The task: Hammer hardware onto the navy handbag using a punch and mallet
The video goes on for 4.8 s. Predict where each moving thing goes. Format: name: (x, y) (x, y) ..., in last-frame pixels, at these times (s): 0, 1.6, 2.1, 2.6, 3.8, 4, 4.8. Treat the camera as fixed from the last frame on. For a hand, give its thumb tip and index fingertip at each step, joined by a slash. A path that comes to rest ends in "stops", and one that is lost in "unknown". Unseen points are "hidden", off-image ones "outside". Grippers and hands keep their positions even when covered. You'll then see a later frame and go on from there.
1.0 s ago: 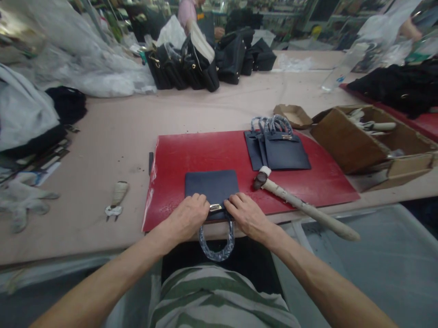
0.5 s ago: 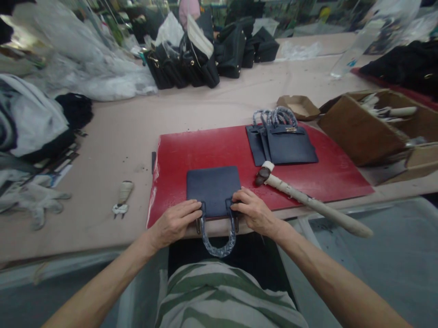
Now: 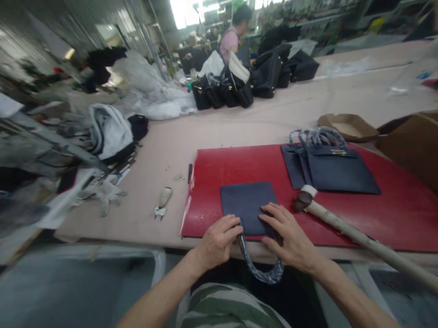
metal punch: (190, 173) (186, 176) (182, 176) (176, 173) (231, 209) (233, 213) (240, 215)
left hand: (230, 236)/(241, 231) (192, 168)/(185, 170) (188, 168)/(183, 170) (178, 167)/(177, 170) (233, 215)/(234, 210) (235, 219)/(236, 213) (241, 219)/(243, 216)

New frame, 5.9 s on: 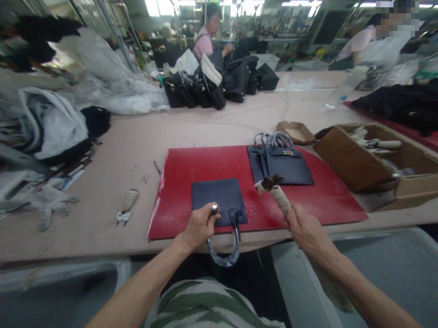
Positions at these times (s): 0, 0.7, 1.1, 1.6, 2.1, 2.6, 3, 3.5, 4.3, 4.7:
metal punch: (215, 210) (216, 209) (216, 210) (211, 215) (205, 217) (207, 210) (209, 211) (216, 208) (216, 208) (220, 207)
hammer with wrapped handle: (301, 230) (284, 235) (311, 230) (299, 224) stops
right hand: (287, 209)/(286, 219) (260, 221)/(265, 230) (281, 215)/(282, 216) (231, 220)/(230, 208) (231, 222)/(229, 208) (228, 222)/(229, 207) (228, 222)/(229, 206) (229, 222)/(229, 206) (262, 212)/(261, 202) (284, 208)/(284, 216)

